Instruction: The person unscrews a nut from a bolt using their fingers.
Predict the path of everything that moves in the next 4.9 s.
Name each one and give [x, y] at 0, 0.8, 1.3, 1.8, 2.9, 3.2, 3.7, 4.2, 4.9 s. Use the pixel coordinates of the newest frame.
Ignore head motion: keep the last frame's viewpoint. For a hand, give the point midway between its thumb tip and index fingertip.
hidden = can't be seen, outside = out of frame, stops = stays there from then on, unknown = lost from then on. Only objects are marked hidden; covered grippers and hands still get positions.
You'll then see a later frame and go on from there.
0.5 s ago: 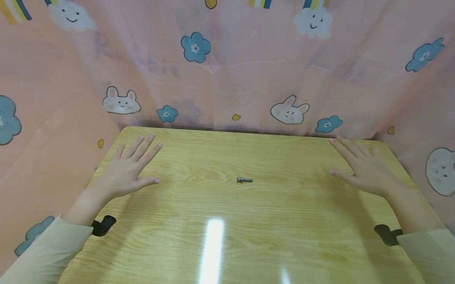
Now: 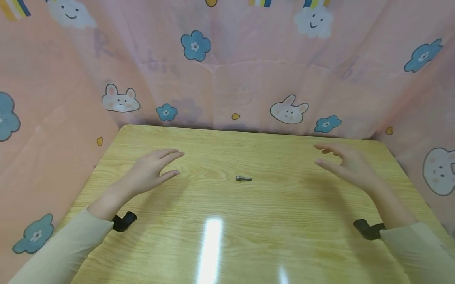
left hand: [189, 164] [222, 174] [236, 175] [243, 177] [247, 179] stops
right hand: [320, 154] [278, 170] [265, 176] [253, 178] [247, 180] [247, 178] [248, 177] stops

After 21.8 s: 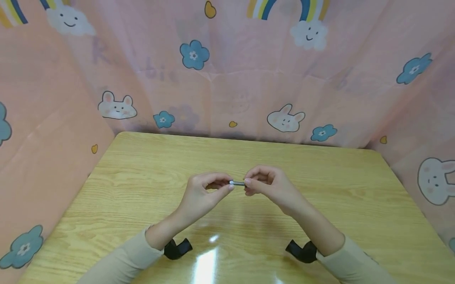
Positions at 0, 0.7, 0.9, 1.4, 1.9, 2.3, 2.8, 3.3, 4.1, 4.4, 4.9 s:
right hand: [251, 181] [251, 182] [253, 184] [254, 182] [253, 177] [253, 178] [253, 177] stops

